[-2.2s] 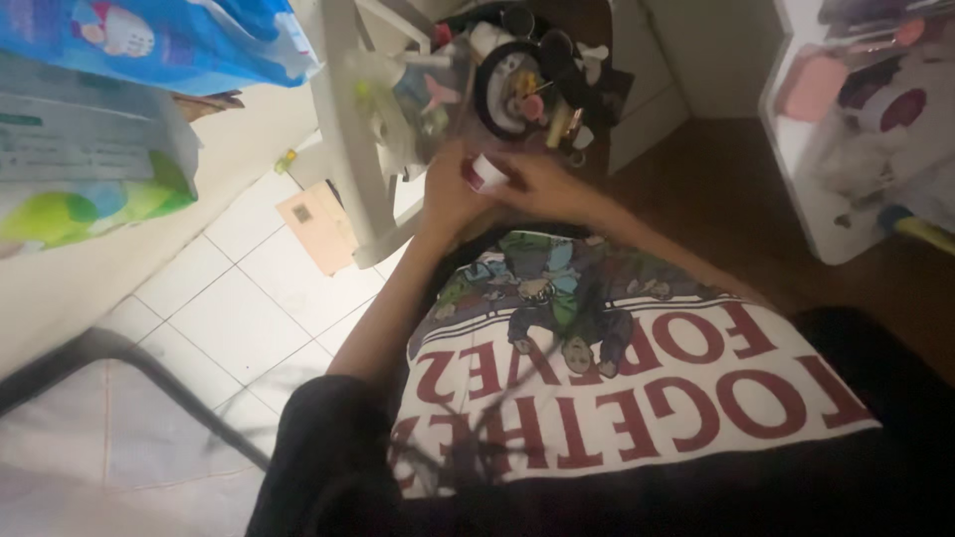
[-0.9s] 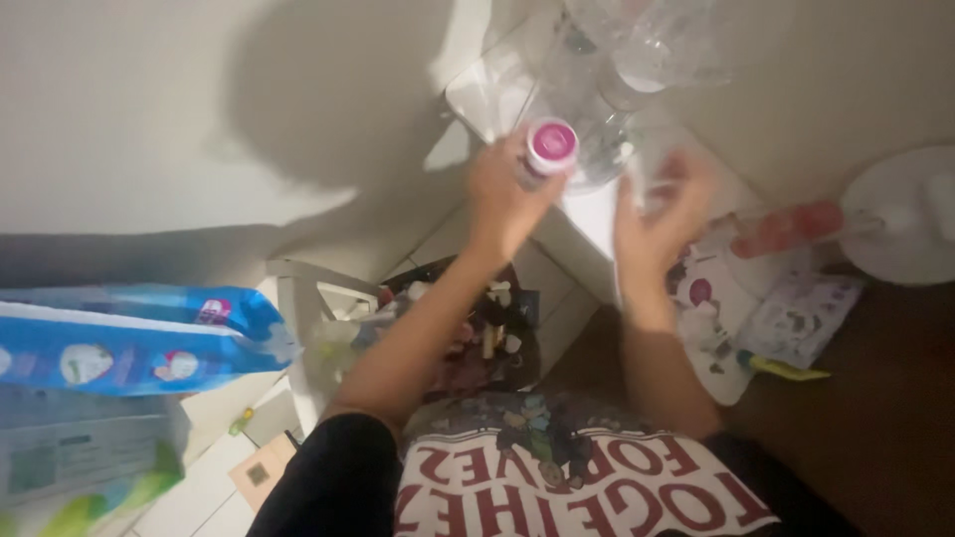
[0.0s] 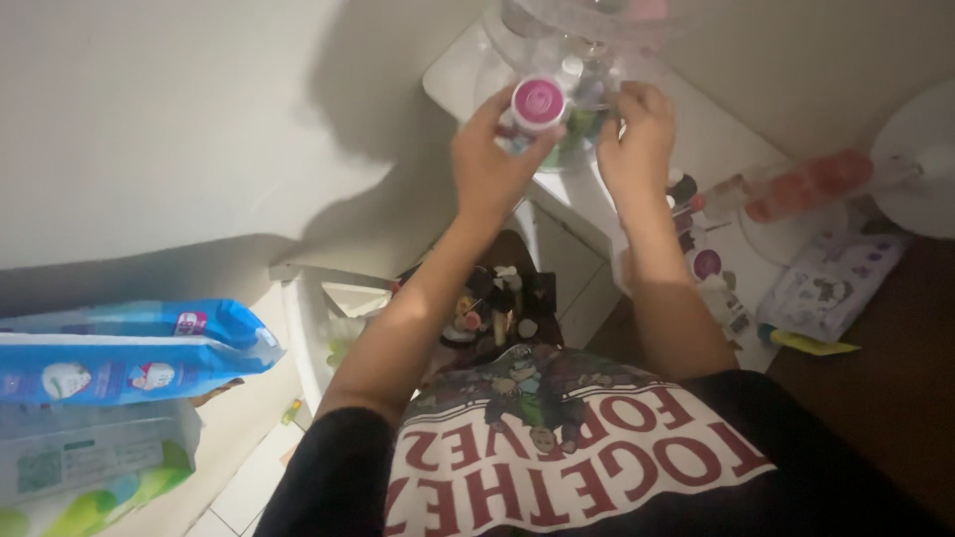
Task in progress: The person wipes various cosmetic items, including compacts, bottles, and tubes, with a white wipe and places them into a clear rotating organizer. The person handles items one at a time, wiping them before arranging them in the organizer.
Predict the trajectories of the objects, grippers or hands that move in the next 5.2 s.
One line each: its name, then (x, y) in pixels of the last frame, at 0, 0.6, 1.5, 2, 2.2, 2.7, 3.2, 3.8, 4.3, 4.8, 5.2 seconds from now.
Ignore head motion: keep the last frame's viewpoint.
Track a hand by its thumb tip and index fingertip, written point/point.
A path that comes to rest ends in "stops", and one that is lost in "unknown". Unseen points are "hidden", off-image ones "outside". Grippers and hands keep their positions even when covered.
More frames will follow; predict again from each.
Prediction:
white jar with magenta lid: (537, 106) (534, 57) (520, 73) (557, 104) (540, 121) (470, 101) (576, 145) (537, 11) (537, 11) (523, 25) (509, 27)
clear container with pink lid: (645, 9) (645, 9) (598, 74) (656, 73) (670, 95) (605, 82) (591, 67) (613, 78) (606, 100) (574, 120) (518, 69)
clear rotating organizer: (575, 72) (568, 94) (568, 94) (568, 94) (544, 72) (536, 84) (536, 84) (547, 69) (548, 77) stops
left hand: (561, 135)/(517, 83) (557, 84)/(518, 40) (539, 92)/(508, 67) (577, 132)/(562, 91) (562, 150)/(535, 111) (499, 114)/(473, 77) (598, 150)/(586, 132) (501, 56)/(487, 52) (549, 65)/(483, 34) (564, 39)/(494, 12) (507, 6)/(460, 21)
right hand: (614, 123)/(606, 96) (676, 58)/(681, 31) (580, 96)/(611, 78) (649, 82)/(689, 65) (685, 97)/(718, 94) (585, 86)/(634, 75) (616, 71)/(637, 52) (611, 100)/(648, 58) (606, 124)/(644, 80) (566, 145)/(607, 100) (501, 97)/(544, 65)

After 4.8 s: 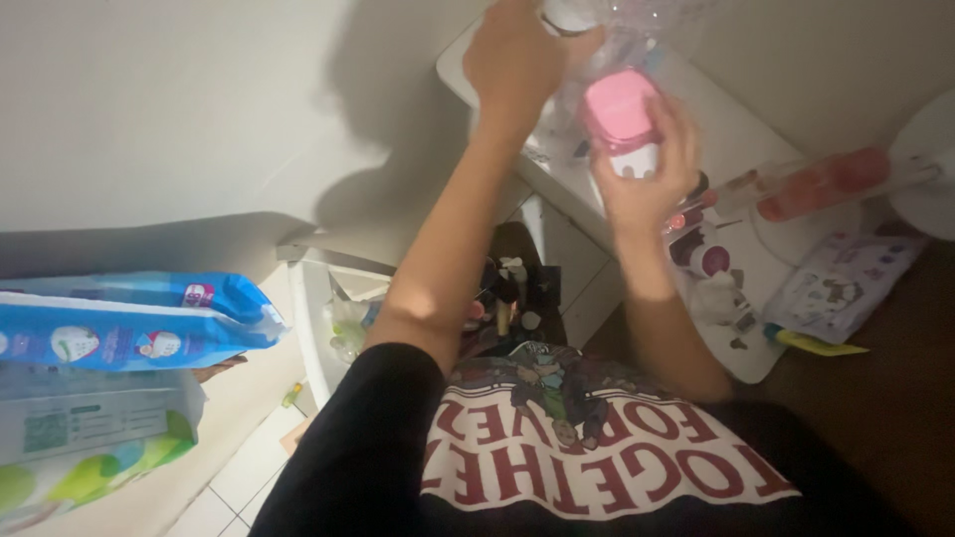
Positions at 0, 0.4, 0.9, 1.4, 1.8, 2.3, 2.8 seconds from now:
white jar with magenta lid: (569, 18) (554, 18) (537, 19) (520, 20) (544, 112) (587, 61) (549, 50)
clear container with pink lid: (622, 113) (569, 60) (581, 45) (582, 37) (582, 37) hidden hidden
clear rotating organizer: (589, 67) (589, 67) (589, 67) (587, 86) (603, 73) (599, 96) (588, 96)
left hand: (609, 34)/(540, 2) outside/(503, 10) (569, 22)/(535, 15) (567, 16)/outside (557, 117)/(549, 63) (611, 84)/(577, 24) (573, 71)/(537, 18)
right hand: (600, 141)/(648, 99) (539, 89)/(587, 59) (563, 78)/(584, 32) (606, 112)/(643, 74) (590, 122)/(599, 73) (629, 108)/(626, 83) (641, 86)/(647, 75)

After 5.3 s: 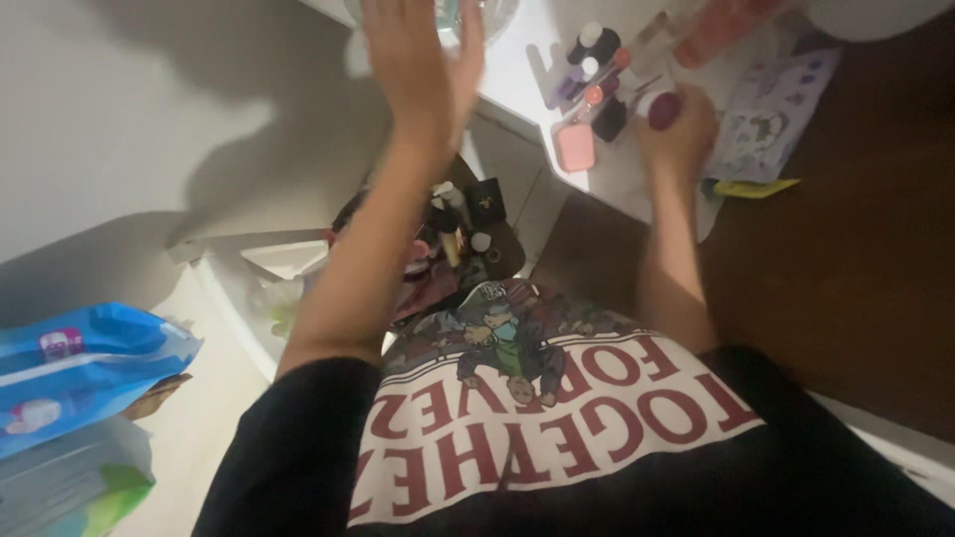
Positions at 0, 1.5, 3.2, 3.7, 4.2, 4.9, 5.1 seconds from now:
white jar with magenta lid: (660, 107) (486, 169) hidden hidden hidden hidden hidden
white wipe: hidden (503, 141) (617, 161) (604, 199) stops
right hand: (633, 116)/(679, 85) (510, 165)/(493, 144) (625, 171)/(637, 144) (619, 170)/(661, 130) (553, 213)/(561, 207) (466, 242)/(466, 233) (448, 258)/(452, 251)

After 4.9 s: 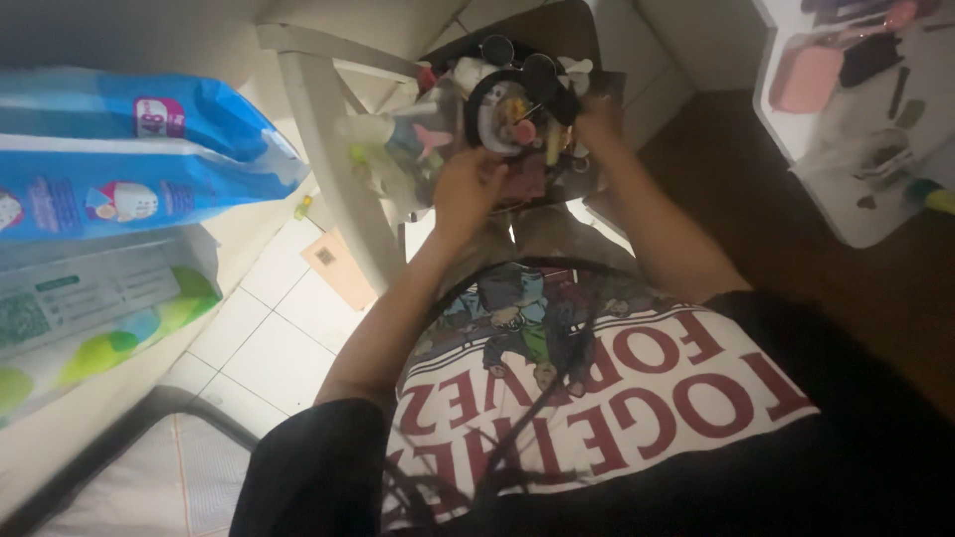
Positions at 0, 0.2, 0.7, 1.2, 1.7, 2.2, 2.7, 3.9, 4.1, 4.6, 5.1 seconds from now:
small clear tray of hair clips: (513, 119) (513, 119) (520, 115) (509, 129) (498, 129) (490, 124) (602, 117) outside outside outside outside
small round pink cosmetic pot: (524, 131) (524, 131) hidden hidden hidden hidden hidden (886, 156) (880, 146) (904, 148) (928, 143)
small round clear lid: hidden hidden hidden hidden hidden hidden (647, 121) hidden hidden hidden (948, 212)
left hand: (503, 170)/(496, 160) (500, 162)/(493, 154) (495, 168)/(487, 163) (484, 144)/(469, 140) (473, 138)/(467, 127) (460, 138)/(460, 113) (558, 125)/(559, 96) (873, 119)/(859, 85) (882, 102)/(873, 87) (900, 114)/(893, 90) (880, 98)/(928, 110)
right hand: (576, 113)/(579, 102) (555, 130)/(562, 122) (515, 152)/(508, 139) (512, 157)/(505, 145) (518, 164)/(518, 156) (540, 160)/(544, 151) (662, 137)/(670, 122) (934, 167)/(935, 157) (923, 163)/(931, 151) (916, 162)/(934, 157) outside

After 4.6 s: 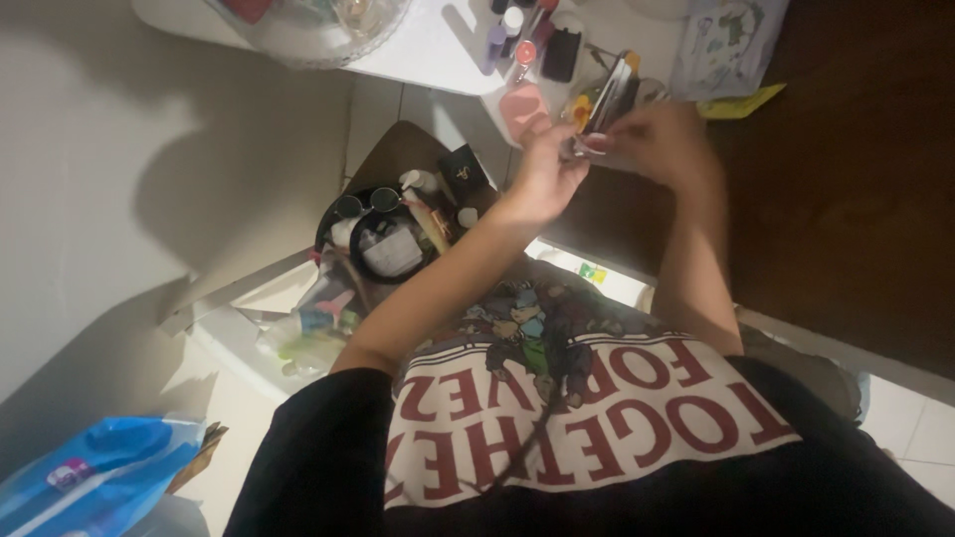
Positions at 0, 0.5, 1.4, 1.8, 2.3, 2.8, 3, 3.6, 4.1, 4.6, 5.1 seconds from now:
small clear tray of hair clips: (604, 98) (580, 152) stops
small round pink cosmetic pot: (592, 145) (568, 146) (439, 232) (441, 208) (402, 184) (374, 206) (385, 137) (383, 180) (362, 202) (319, 270) (291, 283)
small round clear lid: hidden (619, 180) (439, 229) (441, 208) (402, 184) (390, 151) (385, 137) (383, 180) (362, 202) (319, 270) (291, 283)
left hand: (573, 126)/(564, 112) (519, 137)/(560, 124) (393, 192)/(451, 185) (419, 218)/(428, 183) (396, 203)/(381, 182) (359, 234)/(360, 217) (351, 159)/(338, 127) (349, 182)/(385, 158) (332, 209)/(364, 184) (284, 283)/(315, 247) (259, 296)/(289, 257)
right hand: (600, 152)/(617, 138) (590, 145)/(588, 138) (444, 226)/(444, 198) (456, 214)/(446, 187) (418, 192)/(404, 160) (382, 180)/(352, 166) (397, 126)/(393, 93) (637, 90)/(641, 88) (640, 102)/(628, 97) (461, 243)/(462, 241) (427, 275)/(407, 247)

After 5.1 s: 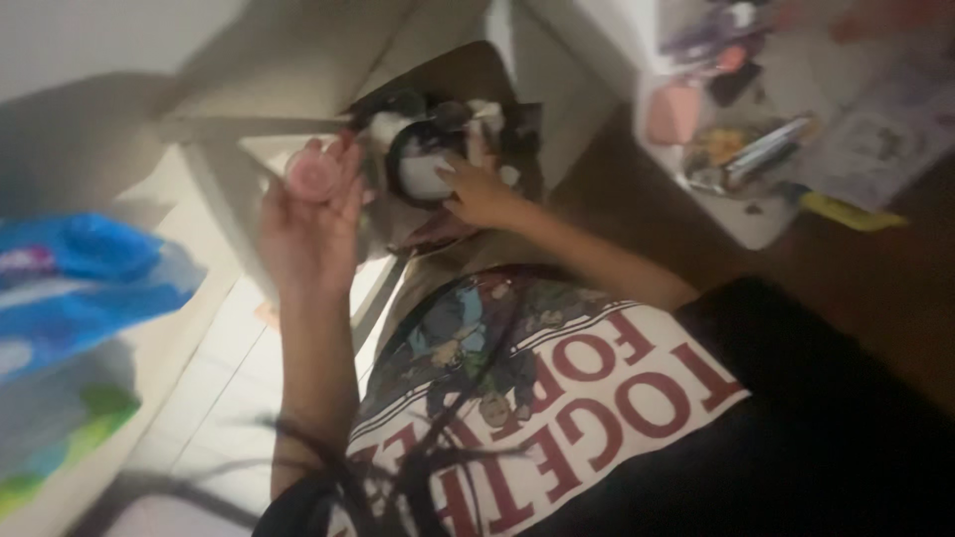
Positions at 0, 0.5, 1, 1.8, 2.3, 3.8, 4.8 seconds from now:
white wipe: hidden hidden hidden hidden (612, 130) (524, 124) (572, 167)
small round pink cosmetic pot: (313, 175) (423, 128) (561, 148) (667, 173) hidden (496, 112) (519, 117)
small round clear lid: (313, 175) (423, 128) (561, 148) (667, 173) hidden (496, 112) (519, 117)
left hand: (273, 179)/(317, 143) (381, 113)/(436, 99) (541, 121)/(584, 128) (643, 135)/(689, 153) (556, 119)/(604, 122) (471, 93)/(501, 88) (506, 121)/(532, 101)
right hand: (449, 203)/(438, 165) (499, 169)/(504, 134) (857, 55)/(846, 79) outside (595, 200)/(586, 161) (535, 156)/(525, 111) (578, 155)/(585, 111)

